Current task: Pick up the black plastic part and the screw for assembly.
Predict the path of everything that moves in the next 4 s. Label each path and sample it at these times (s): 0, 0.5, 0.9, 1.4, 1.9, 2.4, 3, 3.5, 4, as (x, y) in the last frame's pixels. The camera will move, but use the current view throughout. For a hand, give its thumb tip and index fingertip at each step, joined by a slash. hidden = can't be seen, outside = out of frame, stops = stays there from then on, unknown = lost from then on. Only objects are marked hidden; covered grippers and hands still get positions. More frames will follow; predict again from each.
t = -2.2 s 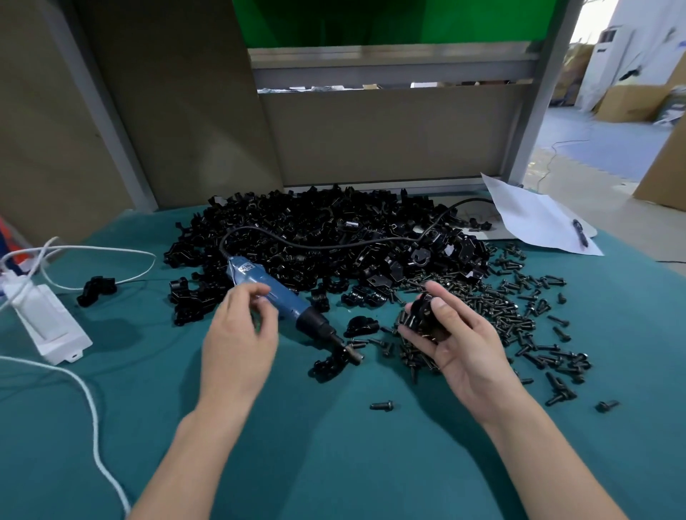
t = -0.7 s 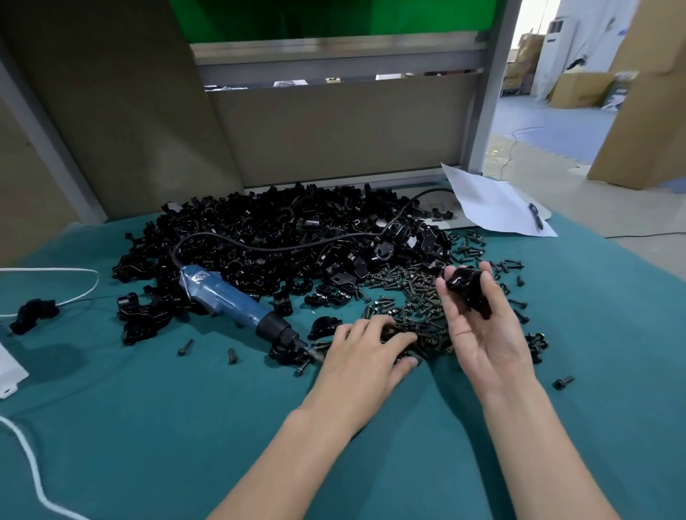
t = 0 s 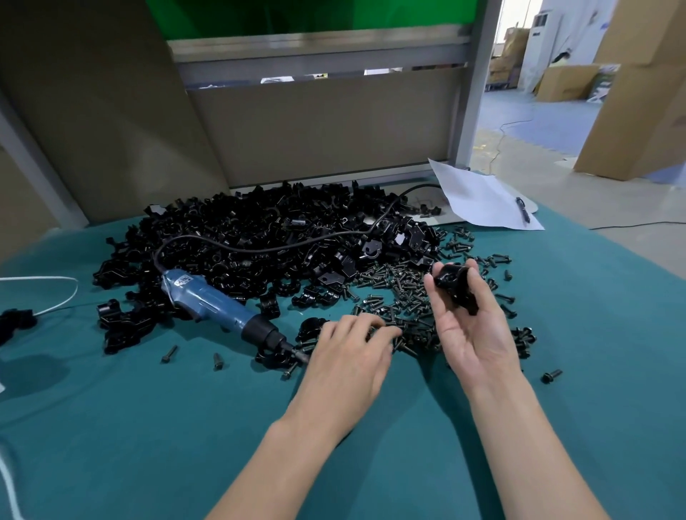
black plastic clamp part: (456, 286) (427, 287) (363, 324) (359, 330) (360, 326) (358, 328) (357, 333) (363, 327) (362, 326)
left hand: (389, 345)/(395, 327) (395, 347)/(391, 349) (326, 311)/(334, 296) (329, 300)/(334, 330) (331, 301)/(336, 314) (342, 311)/(339, 309) (330, 300)/(331, 331) (336, 303)/(337, 304) (331, 299)/(339, 326)
right hand: (463, 270)/(461, 263) (431, 274)/(432, 260) (354, 312)/(357, 280) (346, 321)/(342, 288) (349, 321)/(348, 284) (350, 324)/(345, 290) (347, 329)/(339, 295) (352, 320)/(348, 286) (348, 324)/(350, 282)

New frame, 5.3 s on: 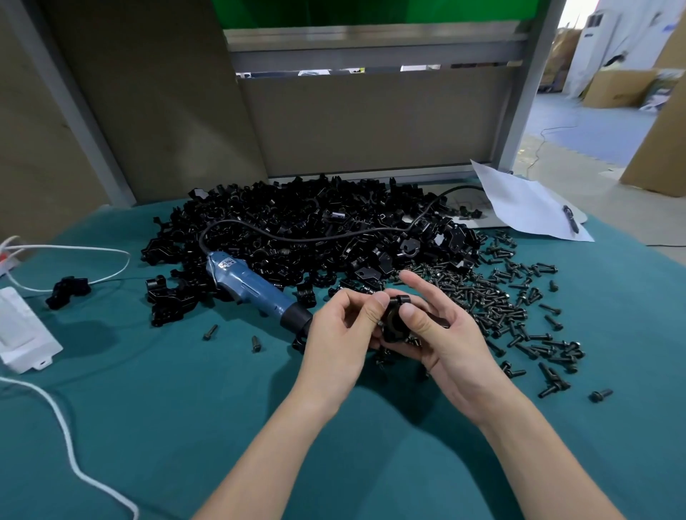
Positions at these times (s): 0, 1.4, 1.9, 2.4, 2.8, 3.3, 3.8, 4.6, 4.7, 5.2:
black plastic clamp part: (400, 319) (403, 322) (403, 323) (405, 323) (404, 327) (412, 316) (463, 296) (516, 296) (515, 296) (490, 291)
left hand: (381, 293)/(382, 311) (376, 300)/(385, 297) (382, 311)/(386, 297) (376, 294)/(379, 317) (380, 312)/(381, 304) (368, 294)/(375, 292) (360, 294)/(364, 290) (433, 305)/(426, 298) (438, 310)/(432, 306) (379, 301)/(386, 289)
right hand: (400, 304)/(397, 274) (399, 314)/(397, 279) (399, 315)/(391, 287) (399, 318)/(394, 288) (399, 320)/(390, 290) (410, 304)/(404, 277) (475, 276)/(449, 269) (535, 276)/(515, 269) (534, 275)/(516, 269) (504, 274)/(478, 268)

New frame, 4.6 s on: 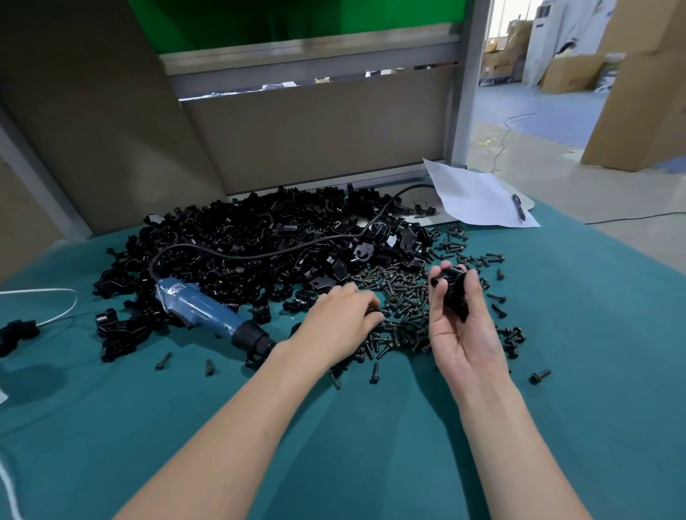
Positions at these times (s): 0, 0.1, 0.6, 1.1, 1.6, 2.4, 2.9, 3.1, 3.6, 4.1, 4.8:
black plastic clamp part: (453, 291) (452, 291) (426, 289) (342, 328) (343, 329) (341, 339) stops
left hand: (382, 307)/(378, 301) (388, 311)/(383, 308) (323, 311)/(328, 298) (315, 317)/(315, 305) (316, 318)/(318, 310) (322, 326)/(320, 335) (314, 315)/(324, 339) (320, 328)/(323, 323) (320, 324)/(325, 332) (322, 325)/(326, 337) (318, 320)/(325, 338)
right hand: (467, 270)/(451, 265) (466, 269)/(451, 265) (435, 271)/(414, 268) (330, 313)/(327, 299) (332, 320)/(327, 303) (325, 339)/(317, 318) stops

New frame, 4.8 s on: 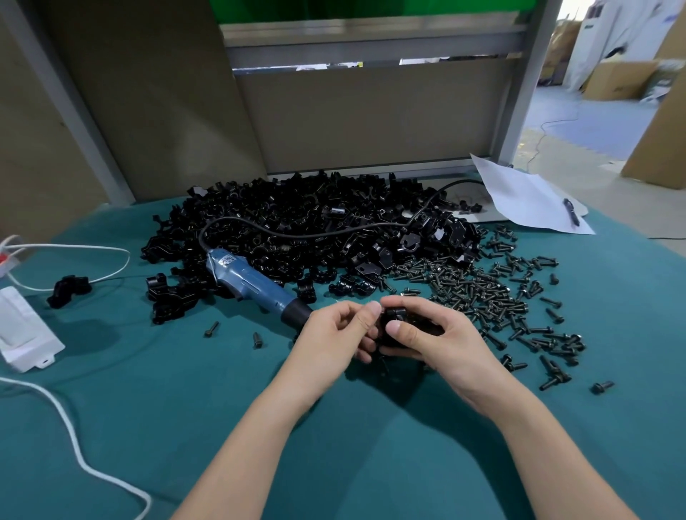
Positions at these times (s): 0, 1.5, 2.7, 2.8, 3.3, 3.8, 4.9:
black plastic clamp part: (402, 326) (537, 288) (417, 302) (416, 303) (409, 305) (404, 310) (405, 318)
dark metal screw: hidden hidden (411, 280) (410, 280) (402, 283) (396, 288) (392, 297)
dark metal screw: hidden hidden (390, 309) (392, 308) (390, 312) (387, 317) (388, 327)
left hand: (374, 305)/(379, 323) (442, 312)/(439, 307) (384, 314)/(385, 298) (386, 315)/(386, 299) (385, 318)/(390, 305) (383, 319)/(387, 311) (386, 329)/(389, 320)
right hand: (390, 320)/(379, 298) (557, 271)/(535, 263) (420, 289)/(407, 275) (420, 287)/(406, 274) (415, 292)/(400, 277) (408, 295)/(396, 281) (402, 304)/(389, 288)

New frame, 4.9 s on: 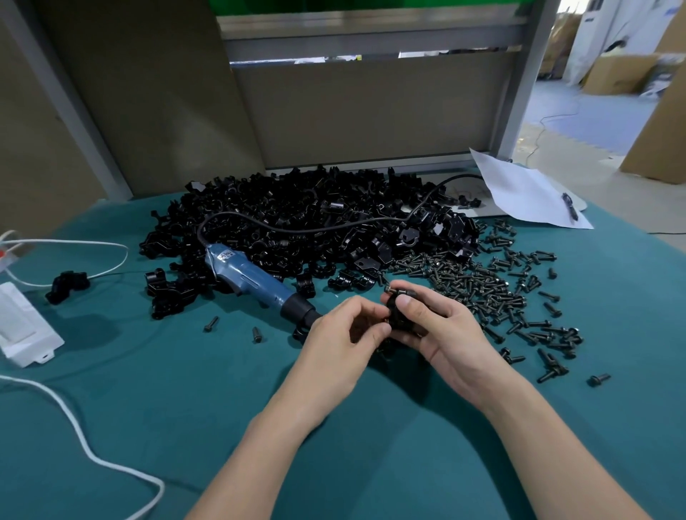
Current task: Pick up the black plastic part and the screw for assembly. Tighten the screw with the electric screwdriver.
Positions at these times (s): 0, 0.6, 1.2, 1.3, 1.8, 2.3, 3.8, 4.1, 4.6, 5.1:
black plastic clamp part: (404, 312) (401, 314) (401, 314) (402, 314) (404, 312) (405, 311) (418, 296) (416, 293) (418, 293) (427, 288)
blue electric screwdriver: (265, 286) (265, 286) (265, 286) (265, 286) (265, 286) (265, 286) (282, 232) (296, 206) (300, 221) (305, 234)
dark metal screw: (391, 292) (388, 293) (389, 295) (390, 293) (391, 292) (392, 291) (412, 275) (412, 271) (413, 271) (419, 268)
dark metal screw: (387, 321) hidden hidden hidden (385, 323) hidden (402, 301) (401, 293) (405, 295) (411, 293)
left hand: (386, 323)/(389, 314) (384, 314)/(381, 320) (386, 320)/(386, 324) (386, 326)/(388, 319) (388, 326)/(390, 316) (389, 329)/(390, 321) (295, 209)/(287, 215) (319, 187)/(310, 196) (324, 204)/(313, 212) (328, 223)/(317, 228)
right hand: (401, 298)/(388, 282) (397, 300)/(384, 285) (397, 303)/(385, 286) (399, 301)/(387, 285) (401, 300)/(388, 284) (400, 296)/(389, 281) (422, 283)/(409, 274) (418, 280)/(408, 270) (421, 279)/(413, 270) (425, 275)/(420, 263)

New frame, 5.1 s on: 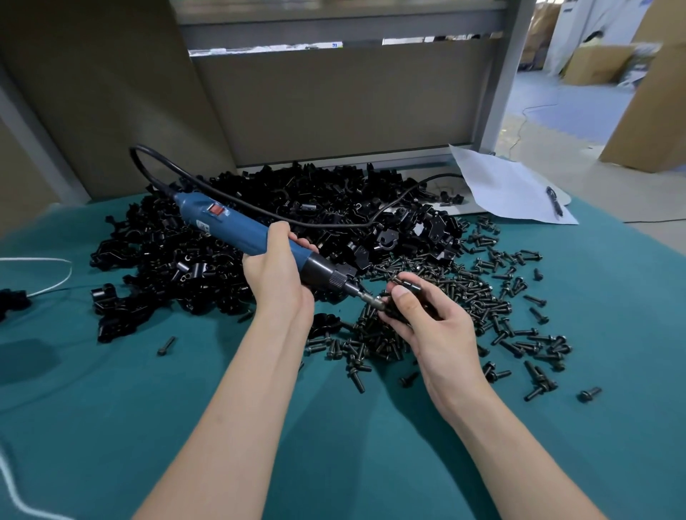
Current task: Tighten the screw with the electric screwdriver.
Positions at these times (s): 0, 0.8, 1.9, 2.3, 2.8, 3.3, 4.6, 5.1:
black plastic clamp part: (403, 301) (404, 308) (404, 312) (421, 301) (399, 309) (397, 315) (405, 310) (406, 312)
blue electric screwdriver: (268, 242) (267, 235) (270, 228) (238, 263) (259, 260) (262, 265) (266, 260) (266, 258)
dark metal screw: (394, 279) (396, 283) (398, 286) (408, 276) (379, 287) (372, 298) (389, 291) (390, 292)
left hand: (295, 230)/(283, 235) (299, 221)/(283, 225) (302, 214)/(284, 217) (253, 238)/(244, 246) (270, 238)/(266, 243) (274, 245)/(267, 248) (282, 240)/(269, 247) (283, 240)/(268, 246)
right hand: (400, 288)/(396, 272) (403, 291)/(396, 283) (404, 291)/(391, 291) (409, 284)/(408, 268) (378, 296)/(378, 279) (370, 311)/(373, 292) (388, 299)/(385, 281) (389, 299)/(384, 284)

